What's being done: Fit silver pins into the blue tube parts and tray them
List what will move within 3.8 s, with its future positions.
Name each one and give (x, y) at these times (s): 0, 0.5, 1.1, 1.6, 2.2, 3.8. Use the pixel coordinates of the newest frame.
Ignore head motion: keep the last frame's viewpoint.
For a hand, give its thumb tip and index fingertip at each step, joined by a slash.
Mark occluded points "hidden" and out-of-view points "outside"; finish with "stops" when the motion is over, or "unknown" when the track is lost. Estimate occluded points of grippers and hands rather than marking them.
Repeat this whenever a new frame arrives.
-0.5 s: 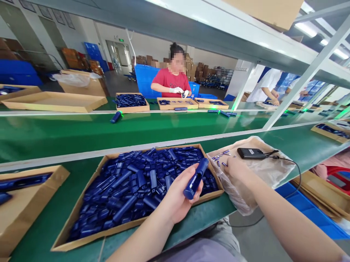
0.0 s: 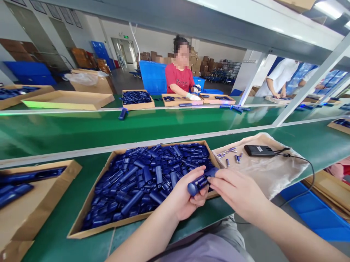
blue tube body: (201, 181) (197, 174) (199, 176) (197, 171) (120, 173) (167, 168)
small silver battery: (227, 162) (215, 170) (197, 181) (198, 176) hidden hidden
left hand: (202, 172)/(207, 168) (197, 167)/(204, 170) (200, 170)/(205, 165) (198, 163)/(200, 158) (136, 170)/(137, 170) (178, 167)/(185, 163)

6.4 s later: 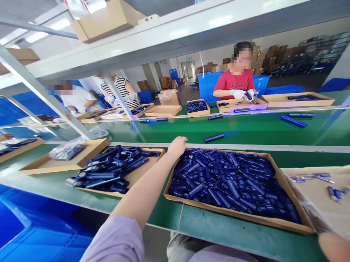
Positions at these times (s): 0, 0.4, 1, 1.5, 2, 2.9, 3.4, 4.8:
blue tube body: (151, 154) (156, 153) (196, 164) (303, 191) (251, 173) (249, 173) (246, 168) (251, 186)
left hand: (188, 143)/(187, 140) (159, 153)/(157, 149) unknown

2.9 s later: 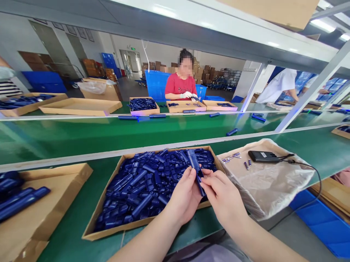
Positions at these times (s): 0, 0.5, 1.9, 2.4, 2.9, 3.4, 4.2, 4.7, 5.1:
blue tube body: (196, 172) (192, 168) (201, 184) (203, 187) (203, 187) (204, 186) (203, 186) (186, 166) (195, 168)
small silver battery: (246, 165) (246, 165) hidden (209, 190) (212, 176) (208, 185) (200, 191) (187, 173) (195, 178)
left hand: (196, 169)/(199, 167) (193, 167)/(197, 167) (202, 175)/(208, 172) (204, 176)/(210, 173) (205, 175)/(212, 173) (205, 173)/(210, 172) (204, 172)/(207, 170) (184, 161)/(190, 159) (193, 164)/(199, 169)
right hand: (205, 183)/(200, 184) (205, 185)/(199, 168) unknown

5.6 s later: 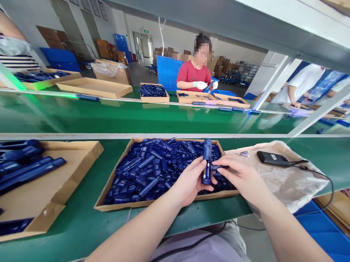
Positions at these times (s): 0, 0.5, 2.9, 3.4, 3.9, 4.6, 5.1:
blue tube body: (207, 161) (207, 161) (242, 108) (242, 108) (242, 108) hidden hidden
blue tube body: (44, 170) (44, 170) hidden (208, 156) (200, 153) (204, 158) (206, 170)
small silver battery: hidden hidden (242, 153) (210, 168) (203, 164) hidden hidden
right hand: (220, 169)/(214, 165) (226, 159)/(225, 159) (243, 153)/(245, 155) (217, 174)/(214, 173) (209, 170)/(207, 170) (228, 155)/(222, 151) (245, 156)/(245, 157)

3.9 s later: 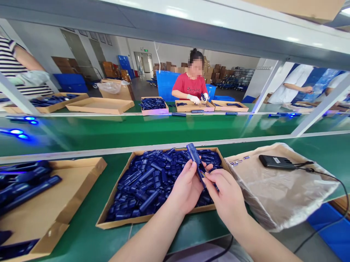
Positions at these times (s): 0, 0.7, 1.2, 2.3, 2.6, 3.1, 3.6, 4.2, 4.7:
blue tube body: (197, 164) (203, 168) (204, 179) (204, 176) (205, 178) (208, 182) (192, 164) (203, 171) (205, 173)
small silver battery: hidden hidden hidden (234, 162) (235, 175) (207, 189) (207, 185) (206, 181) hidden
blue battery cover: hidden hidden hidden hidden hidden hidden (215, 171) (217, 173) (207, 184)
left hand: (197, 162)/(200, 159) (200, 164)/(202, 164) (205, 170)/(210, 166) (206, 170)/(210, 177) (206, 171)/(213, 169) (210, 171)/(212, 170) (195, 162)/(195, 162) (205, 170)/(207, 160) (206, 170)/(212, 165)
right hand: (208, 180)/(206, 180) (227, 162)/(222, 158) (248, 161)/(248, 162) (237, 164)/(237, 166) (235, 174)/(232, 166) (217, 189)/(210, 179) (216, 170)/(214, 169) (220, 171)/(214, 168) (212, 182)/(206, 179)

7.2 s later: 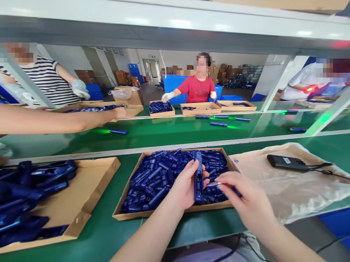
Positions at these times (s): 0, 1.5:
small silver battery: (213, 184) (194, 183)
left hand: (200, 161)/(202, 165) (193, 164)/(198, 162)
right hand: (222, 186)/(217, 184) (238, 163)/(235, 164)

